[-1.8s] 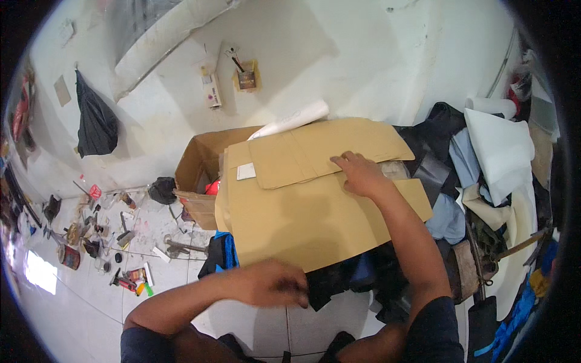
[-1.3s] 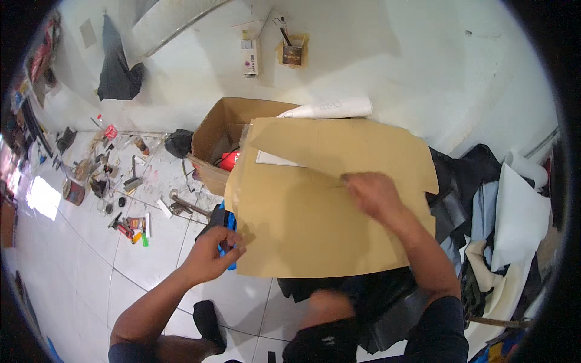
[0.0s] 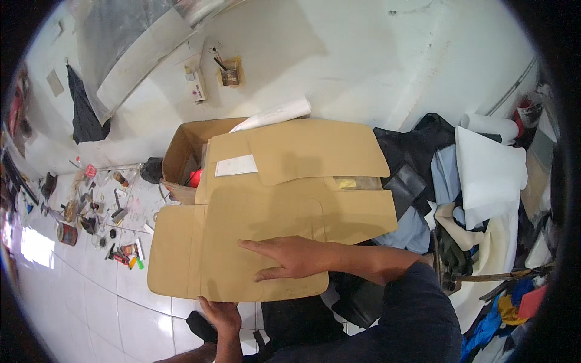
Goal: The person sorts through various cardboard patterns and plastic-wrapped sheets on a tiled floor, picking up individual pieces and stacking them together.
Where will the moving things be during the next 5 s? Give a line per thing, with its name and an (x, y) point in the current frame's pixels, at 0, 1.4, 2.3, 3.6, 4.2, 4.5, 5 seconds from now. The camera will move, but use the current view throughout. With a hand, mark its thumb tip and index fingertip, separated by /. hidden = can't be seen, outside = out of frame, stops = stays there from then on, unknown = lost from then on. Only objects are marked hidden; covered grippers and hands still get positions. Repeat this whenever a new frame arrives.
rounded cardboard pattern: (261, 236) (245, 263) hidden hidden hidden hidden hidden
large rounded cardboard pattern: hidden (297, 160) (255, 266) (251, 269) stops
curved white paper pattern: hidden (288, 148) (288, 148) (292, 85) (253, 175) stops
small rectangular cardboard piece: hidden hidden hidden (292, 141) (292, 141) (289, 141) (288, 117)
left hand: (207, 294)/(208, 279) (217, 293)/(211, 286) stops
right hand: (268, 252)/(254, 230) (302, 191)/(294, 180) (298, 190)/(297, 167) (324, 128)/(319, 114) (277, 191)/(272, 184) (297, 151)/(298, 135) (323, 125)/(322, 118)

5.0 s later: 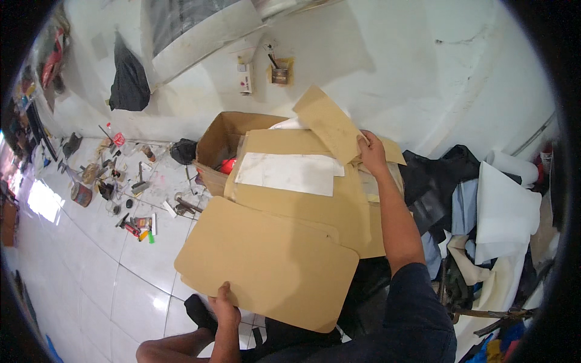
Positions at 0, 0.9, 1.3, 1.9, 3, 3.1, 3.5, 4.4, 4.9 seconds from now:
large rounded cardboard pattern: (267, 264) (268, 265) (268, 264) (129, 280) (180, 346) (179, 347) (187, 355) outside outside
small rectangular cardboard piece: (329, 123) (321, 146) hidden hidden hidden hidden hidden hidden hidden
narrow cardboard strip: hidden (331, 126) (322, 152) stops
left hand: (229, 285)/(217, 277) (227, 285)/(220, 277) (229, 286)/(218, 277) (95, 316)/(89, 307) (195, 362)/(197, 362) (199, 362)/(200, 361) outside (198, 354)/(186, 357) outside
right hand: (360, 137)/(360, 131) (362, 146)/(360, 141) (347, 177)/(344, 164) (364, 179)/(365, 164) (391, 162)/(396, 151) (381, 158)/(386, 147) (382, 170)/(388, 157) (353, 159)/(357, 146) (377, 187)/(377, 170)

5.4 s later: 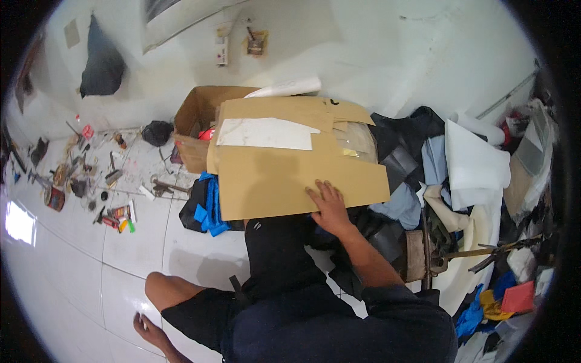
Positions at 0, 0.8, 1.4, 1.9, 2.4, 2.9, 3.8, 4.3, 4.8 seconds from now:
curved white paper pattern: (265, 134) (227, 169) (223, 185) (225, 184) (201, 181) (205, 183) (212, 183) (216, 182) (220, 179)
small rectangular cardboard piece: hidden hidden (263, 150) (265, 127) (250, 191) (244, 225) (250, 223) (254, 222) hidden
narrow cardboard strip: (300, 113) (273, 144) hidden hidden (256, 167) (239, 193) hidden hidden hidden
large notched cardboard sheet: (290, 180) (263, 228) (250, 238) (255, 240) (260, 241) (262, 251) (262, 254) (269, 251) (248, 264)
long tapered cardboard pattern: (318, 108) (291, 135) (276, 141) (266, 146) (292, 151) (280, 153) (272, 150) (289, 108) (260, 225)
left hand: (141, 317)/(135, 314) (234, 247)/(229, 240) (237, 253)/(231, 246) (233, 252)/(228, 244) (228, 256)/(224, 247) stops
right hand: (313, 213)/(309, 190) (269, 207)/(275, 180) (262, 187)/(269, 143) (269, 151)/(287, 118) (263, 186)/(266, 146) (255, 209)/(257, 188) (281, 160)/(285, 131) (307, 116)/(297, 104) (279, 260)/(268, 246)

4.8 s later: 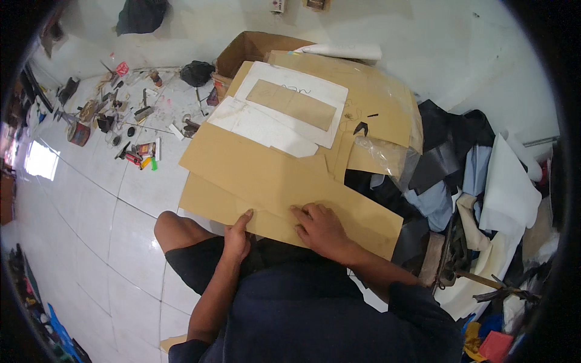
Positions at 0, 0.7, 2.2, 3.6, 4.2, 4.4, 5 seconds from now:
curved white paper pattern: (259, 129) (262, 123) (260, 120) (244, 121) (239, 122) (221, 127) (204, 139)
small rectangular cardboard piece: hidden hidden hidden hidden (273, 175) (254, 179) (235, 194)
large notched cardboard sheet: (268, 224) (288, 223) (279, 215) (286, 208) (276, 211) (271, 218) (256, 227)
long tapered cardboard pattern: (290, 186) (298, 189) (289, 177) (321, 139) (303, 149) (285, 154) (265, 159)
left hand: (250, 212)/(247, 203) (243, 206)/(243, 199) (253, 198)/(248, 189) (250, 197)/(246, 190) (251, 204)/(247, 196) (234, 211)/(229, 200) (219, 223)/(211, 209)
right hand: (302, 228)/(294, 210) (367, 195)/(365, 188) (364, 195)/(371, 192) (375, 160)/(372, 156) (339, 181)/(350, 170) (325, 184)/(340, 168) (301, 176)/(302, 169)

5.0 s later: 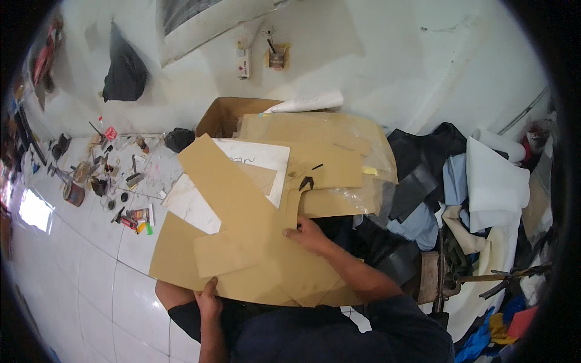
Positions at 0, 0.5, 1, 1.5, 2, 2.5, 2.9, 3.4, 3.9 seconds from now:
small rectangular cardboard piece: (227, 254) (219, 259) (221, 258) (221, 260) (220, 260) (216, 262) (217, 262) (215, 260) (212, 260)
clear plastic bag of small cardboard pieces: (350, 154) (350, 154) (350, 154) (357, 148) (396, 160) (420, 166) (429, 177) (430, 175) (429, 168)
right hand: (285, 231)/(285, 224) (292, 227)/(306, 227) (343, 149)/(360, 151) (378, 139)/(381, 139) (421, 139)/(423, 141) (459, 151)/(460, 149) (480, 151)/(478, 145) (484, 139)/(481, 135) (480, 129)/(476, 128)

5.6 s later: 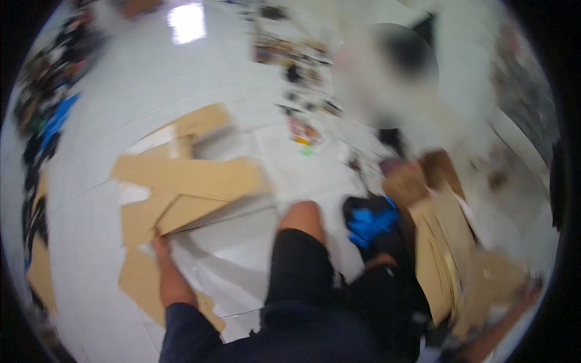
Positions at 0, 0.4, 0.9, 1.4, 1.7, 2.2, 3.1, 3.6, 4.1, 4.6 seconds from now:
curved white paper pattern: (133, 193) hidden hidden hidden hidden hidden hidden hidden (160, 226) (160, 226)
large notched cardboard sheet: (159, 218) (172, 210) (260, 221) stops
long tapered cardboard pattern: (186, 174) (187, 189) (207, 186) stops
clear plastic bag of small cardboard pieces: (486, 286) (498, 317) (472, 337) (453, 253) (356, 211) (340, 191) (469, 174) (472, 263) (475, 266) (479, 271)
plastic-wrapped large cardboard sheet: (454, 240) (454, 240) (454, 240) (454, 240) (454, 240) (454, 252) (493, 307) (484, 353) (481, 260) (315, 133)
left hand: (156, 226)/(158, 224) (184, 233)/(178, 232) (327, 206)/(328, 199) (380, 265)/(378, 241) (295, 201)/(295, 192) (280, 188)/(271, 173) (443, 146)/(443, 129) (444, 280)/(465, 263) (443, 270)/(457, 228) (252, 144)/(246, 126)

